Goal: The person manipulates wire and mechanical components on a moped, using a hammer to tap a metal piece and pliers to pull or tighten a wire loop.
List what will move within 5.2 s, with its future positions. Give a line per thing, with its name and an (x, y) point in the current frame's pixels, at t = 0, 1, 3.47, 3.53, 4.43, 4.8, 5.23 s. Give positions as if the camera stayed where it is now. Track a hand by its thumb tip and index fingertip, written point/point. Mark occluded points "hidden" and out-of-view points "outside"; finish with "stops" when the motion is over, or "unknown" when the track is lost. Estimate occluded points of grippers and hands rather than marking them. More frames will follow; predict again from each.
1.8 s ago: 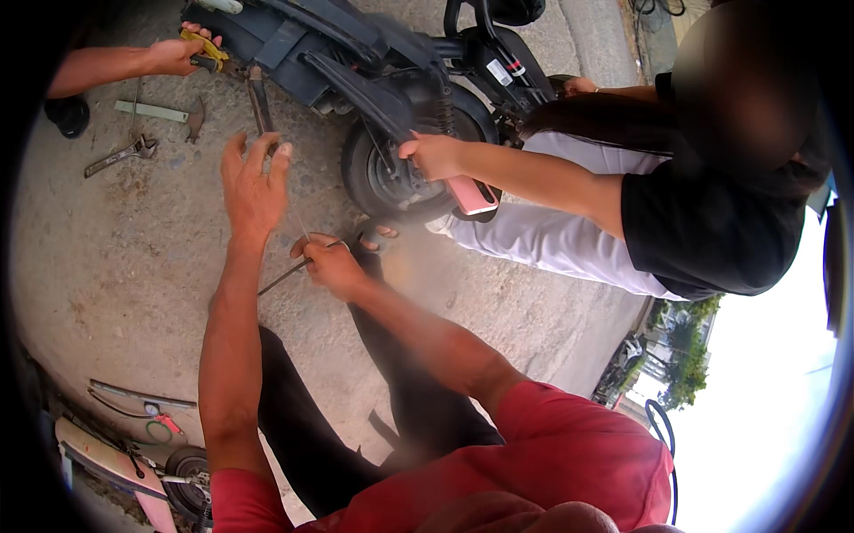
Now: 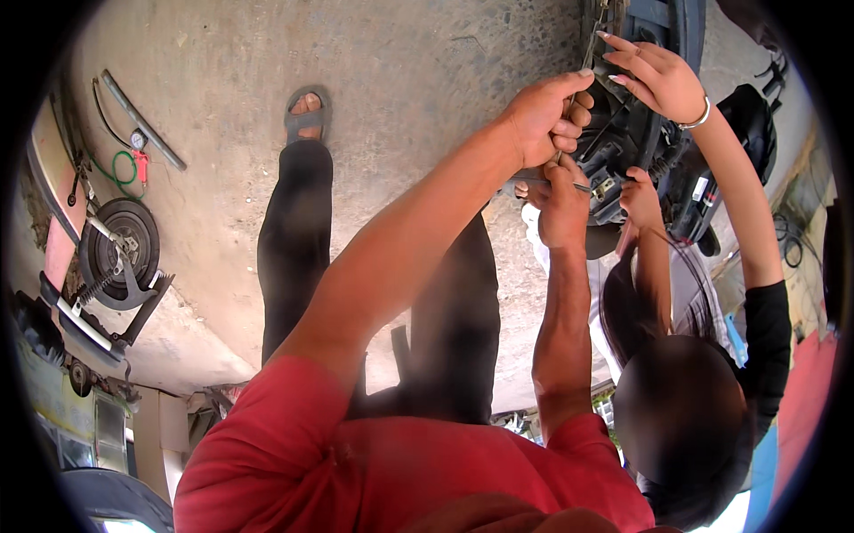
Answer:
claw hammer with pale metal handle: outside outside outside outside outside (450, 49) (336, 84)
thin steel wire loop: (582, 73) (584, 65) (551, 88) (555, 84) (553, 102) (568, 215) (396, 223)
thin black metal rod: (574, 187) (594, 194) (493, 174) (494, 178) (497, 181) (500, 198) hidden
left hand: (586, 75)/(584, 104) (594, 87)/(584, 105) outside outside outside (424, 73)/(425, 57) (326, 124)/(325, 118)
right hand: (549, 168)/(542, 176) (571, 175)/(560, 177) (512, 166)/(510, 148) (517, 168)/(514, 150) (516, 176)/(526, 145) (515, 191)/(528, 155) (358, 289)/(348, 289)

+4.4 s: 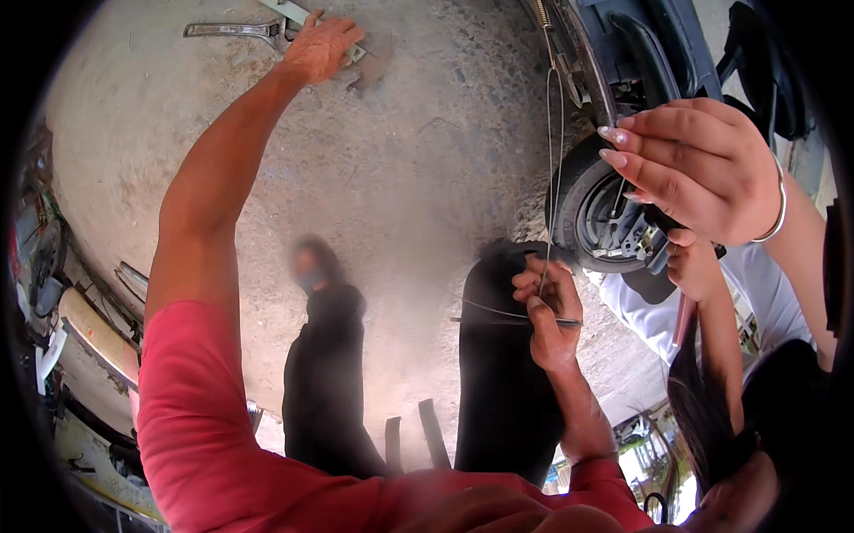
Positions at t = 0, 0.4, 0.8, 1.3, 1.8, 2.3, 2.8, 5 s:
claw hammer with pale metal handle: (320, 32) (391, 208) (294, 331) (342, 427) (401, 410) (405, 411) (517, 355) (483, 330)
thin steel wire loop: (552, 187) (596, 357) (433, 372) hidden hidden hidden (496, 117) (526, 180)
thin black metal rod: (515, 321) (512, 364) hidden hidden hidden hidden hidden hidden
left hand: (347, 51)/(359, 34) (396, 216)/(390, 193) (313, 344)/(313, 327) (338, 377)/(357, 364) (379, 364)/(376, 343) (345, 302)/(375, 289) (503, 148)/(518, 159) (532, 233)/(533, 245)
right hand: (536, 304)/(537, 261) (530, 344)/(531, 309) (415, 434)/(405, 437) (387, 413)/(381, 382) (403, 407)/(396, 379) (399, 420)/(402, 403) (501, 374)/(504, 372) (489, 356)/(494, 347)

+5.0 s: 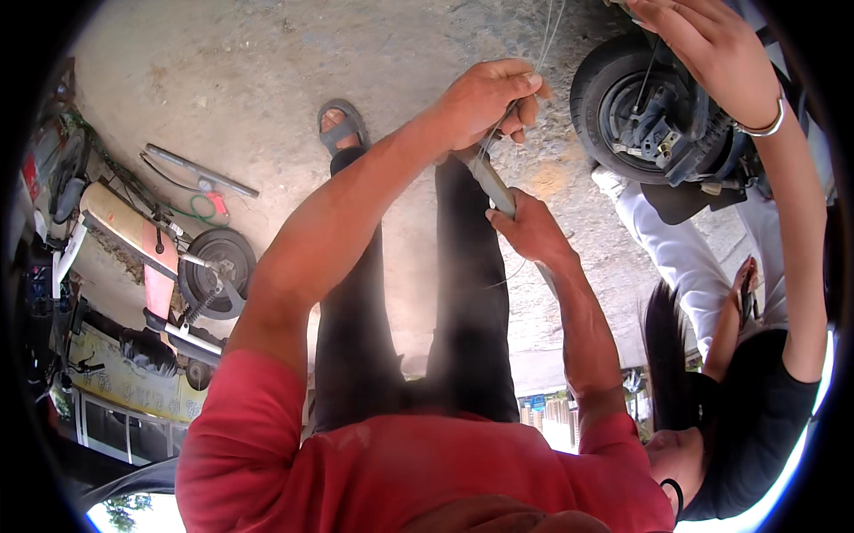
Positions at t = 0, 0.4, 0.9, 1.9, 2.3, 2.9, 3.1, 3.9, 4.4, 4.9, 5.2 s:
claw hammer with pale metal handle: (492, 184) (461, 181) (549, 150) (507, 154) (553, 140) (592, 143) (595, 151) (608, 143) (597, 139) (591, 120) (592, 143)
thin steel wire loop: (544, 47) (545, 37) (495, 13) (527, 16) (556, 28) (577, 27) (585, 31) (598, 47) (600, 46) hidden hidden
left hand: (541, 79)/(544, 99) (527, 82)/(523, 99) (476, 59)/(499, 77) (516, 119)/(504, 119) (550, 131)/(520, 103) (590, 125)/(566, 105) (596, 121)/(567, 103) (610, 108)/(582, 81) (596, 101)/(562, 70) (569, 59)/(541, 41) (583, 104)/(559, 71)
right hand: (496, 211)/(503, 208) (479, 209)/(489, 200) (516, 161)/(514, 174) (514, 183)/(522, 176) (555, 146)/(567, 128) (586, 147)/(596, 133) (595, 158)/(607, 142) (618, 180)/(628, 155) (607, 181)/(619, 150) (606, 182)/(618, 147) (614, 187)/(625, 148)

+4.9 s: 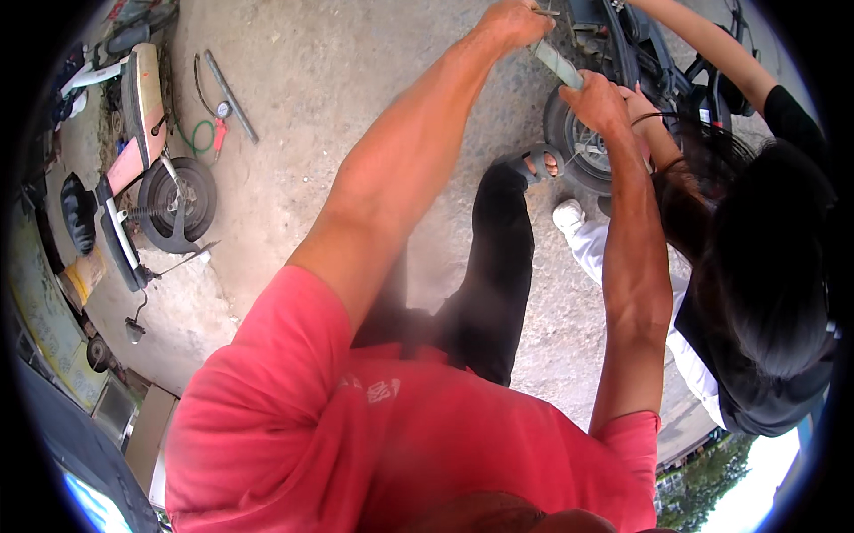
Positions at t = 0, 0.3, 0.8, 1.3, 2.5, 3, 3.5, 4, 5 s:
claw hammer with pale metal handle: (555, 63) (554, 59) (553, 58) (561, 61) (596, 78) (578, 94) (544, 129) (485, 113) (389, 59)
thin steel wire loop: hidden hidden hidden hidden hidden (566, 17) (549, 43) (519, 35) (569, 34)
left hand: (543, 25)/(530, 25) (546, 18)/(537, 19) (532, 25)/(525, 22) (532, 30)/(530, 29) (589, 36)/(577, 35) (574, 45)/(561, 47) (544, 73)/(532, 73) (486, 58)/(476, 55) (382, 34)/(377, 32)
right hand: (567, 93)/(573, 85) (571, 88)/(577, 78) (570, 90)/(580, 84) (578, 94)/(588, 87) (610, 109)/(621, 104) (589, 116)/(602, 117) (539, 137)/(551, 141) (493, 127)/(504, 113) (531, 21)/(534, 23)

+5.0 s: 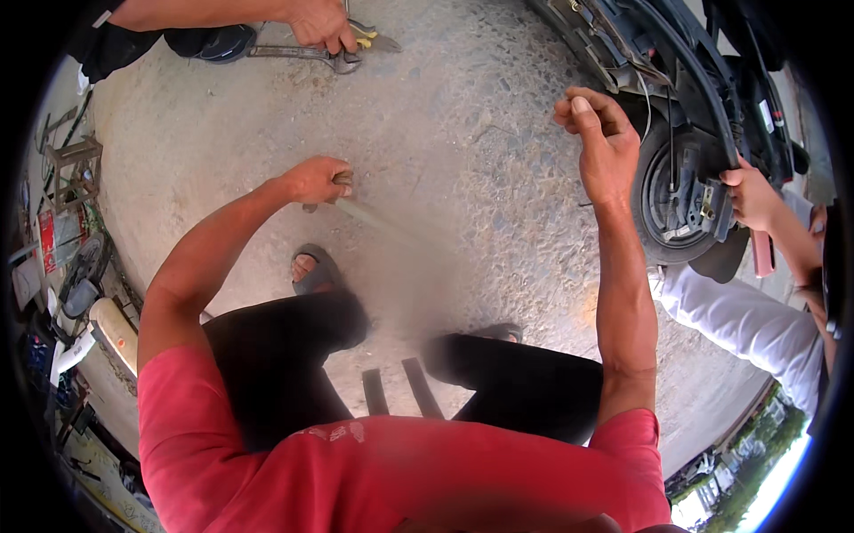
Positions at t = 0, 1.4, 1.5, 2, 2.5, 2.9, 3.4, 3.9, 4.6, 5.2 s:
claw hammer with pale metal handle: (374, 217) (367, 192) stops
yellow and black handled pliers: (366, 37) hidden hidden outside (504, 27) (489, 52) (478, 33) (494, 10) (503, 8) (504, 13)
thin steel wire loop: (645, 104) (635, 88) stops
left hand: (344, 194)/(335, 192) (431, 75)/(426, 64) (430, 77)/(424, 67) outside (489, 26)/(495, 11) (534, 45)/(515, 61) (512, 52)/(518, 76) (512, 39)/(500, 44) (522, 32)/(526, 32) (525, 35)/(517, 16)
right hand: (577, 99)/(569, 93) (631, 64)/(606, 51) (626, 67)/(600, 55) (582, 82)/(564, 77) (559, 108)/(555, 91) (479, 88)/(494, 76) (498, 69)/(495, 65) (477, 66)/(502, 52) (495, 53)/(514, 39) (504, 42)/(515, 35)

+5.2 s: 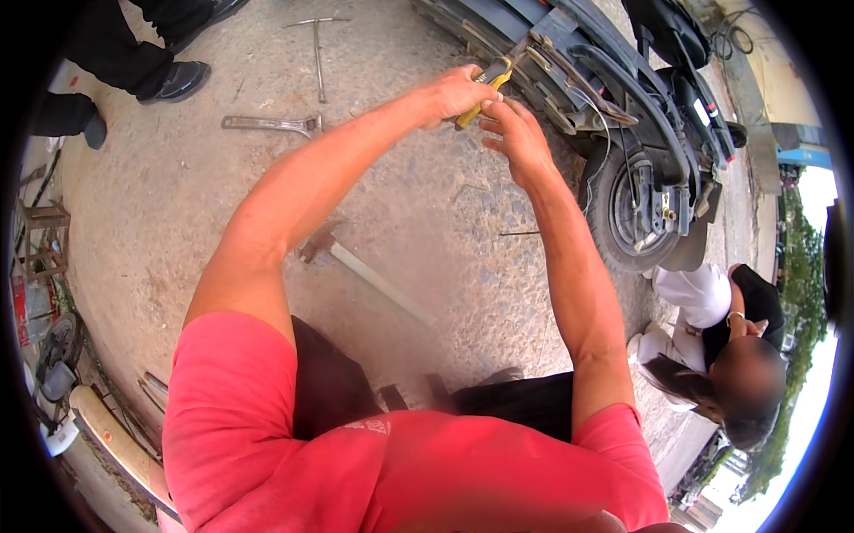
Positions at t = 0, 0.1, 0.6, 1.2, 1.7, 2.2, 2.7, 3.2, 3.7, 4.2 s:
yellow and black handled pliers: (492, 79) (490, 78) (494, 82) (502, 78) (503, 83) (502, 85) (492, 84) (499, 148) (504, 129) (514, 106)
thin steel wire loop: (604, 131) (604, 131) (604, 131) (604, 131) (604, 131) (604, 131) (604, 131) (600, 202) (583, 125) (580, 111)
left hand: (503, 97)/(487, 78) (497, 91)/(483, 81) (498, 93)/(501, 104) (493, 106)/(501, 112) (510, 105)/(514, 115) (497, 111)/(502, 117) (494, 107)/(493, 113) (491, 173)/(493, 174) (489, 166)/(480, 150) (499, 139)/(498, 121)
right hand: (487, 105)/(488, 97) (484, 97)/(489, 92) (481, 73)/(479, 84) (482, 72)/(480, 86) (484, 80)/(484, 86) (485, 86)/(480, 88) (493, 92)/(496, 91) (596, 112)/(602, 99) (587, 122)/(578, 110) (584, 124)/(573, 115)

